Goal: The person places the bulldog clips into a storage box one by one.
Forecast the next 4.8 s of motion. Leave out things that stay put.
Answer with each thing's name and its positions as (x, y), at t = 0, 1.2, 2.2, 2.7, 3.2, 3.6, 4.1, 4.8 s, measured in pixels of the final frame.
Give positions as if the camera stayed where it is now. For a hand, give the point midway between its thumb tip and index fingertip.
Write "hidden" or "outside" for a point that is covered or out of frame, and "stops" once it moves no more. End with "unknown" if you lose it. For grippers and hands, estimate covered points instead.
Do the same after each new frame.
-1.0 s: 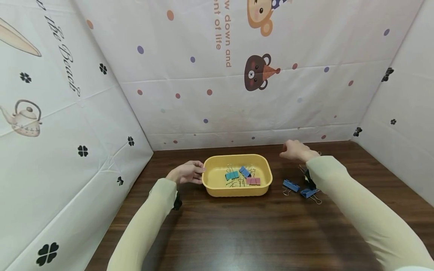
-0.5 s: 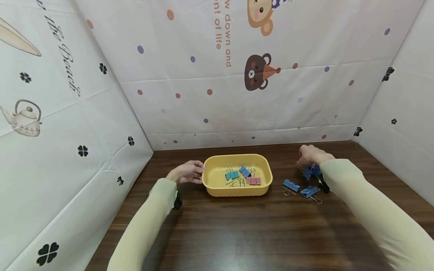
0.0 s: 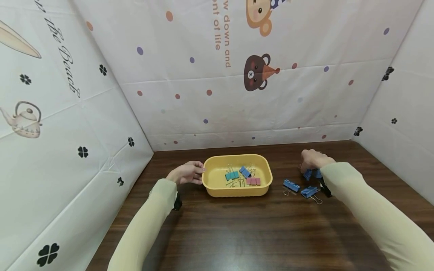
blue bulldog clip: (308, 175) (306, 174) (287, 163) (272, 162) (261, 161) (253, 163) (244, 179) (244, 179)
right hand: (307, 168) (304, 168) (288, 156) (272, 155) (262, 154) (254, 158) (253, 158) (285, 172)

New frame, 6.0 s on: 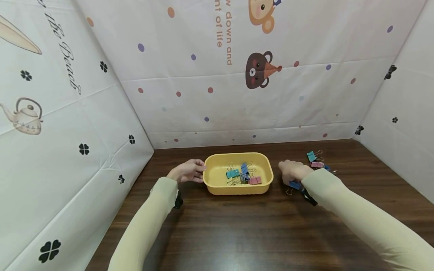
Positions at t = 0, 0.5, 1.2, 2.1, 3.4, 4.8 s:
blue bulldog clip: (295, 184) (293, 182) (287, 173) (265, 157) (234, 166) (234, 166)
right hand: (289, 180) (290, 175) (286, 168) (265, 151) (270, 150) (324, 168)

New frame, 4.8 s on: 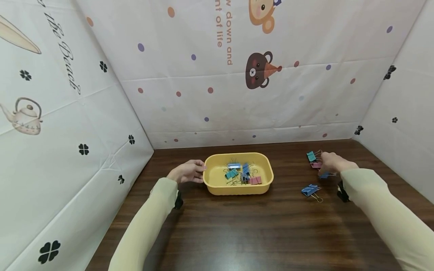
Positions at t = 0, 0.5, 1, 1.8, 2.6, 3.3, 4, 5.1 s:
blue bulldog clip: (324, 175) (325, 175) (317, 169) (295, 159) (264, 157) (246, 166) stops
right hand: (324, 168) (324, 168) (315, 162) (293, 150) (263, 150) (244, 154) (267, 151) (306, 189)

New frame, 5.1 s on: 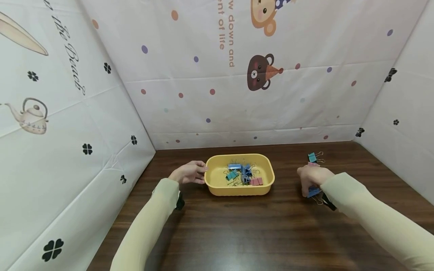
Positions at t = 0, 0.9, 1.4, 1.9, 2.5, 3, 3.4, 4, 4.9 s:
blue bulldog clip: (313, 192) (307, 179) (295, 168) (274, 161) (255, 159) (247, 169) (253, 177) stops
right hand: (307, 190) (302, 178) (295, 169) (277, 163) (258, 161) (248, 162) (263, 153) (303, 149) (311, 163)

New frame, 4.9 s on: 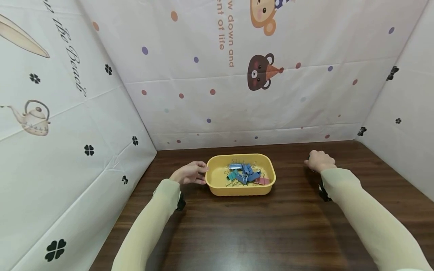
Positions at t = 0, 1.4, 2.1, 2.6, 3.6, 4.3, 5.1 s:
pink bulldog clip: hidden hidden hidden (298, 149) (280, 147) (266, 148) (255, 150)
right hand: (312, 163) (317, 166) (309, 159) (299, 154) (282, 151) (267, 151) (255, 155)

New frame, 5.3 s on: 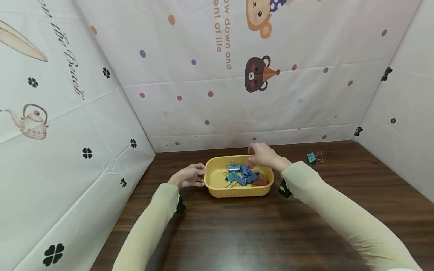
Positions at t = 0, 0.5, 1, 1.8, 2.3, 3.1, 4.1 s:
pink bulldog clip: (250, 163) (245, 170) stops
teal bulldog clip: (311, 157) (310, 157) (308, 157) (312, 163) (311, 164) (298, 148) (270, 143)
right hand: (251, 157) (285, 147) (312, 155) (319, 161) (316, 159) (299, 148) (270, 143)

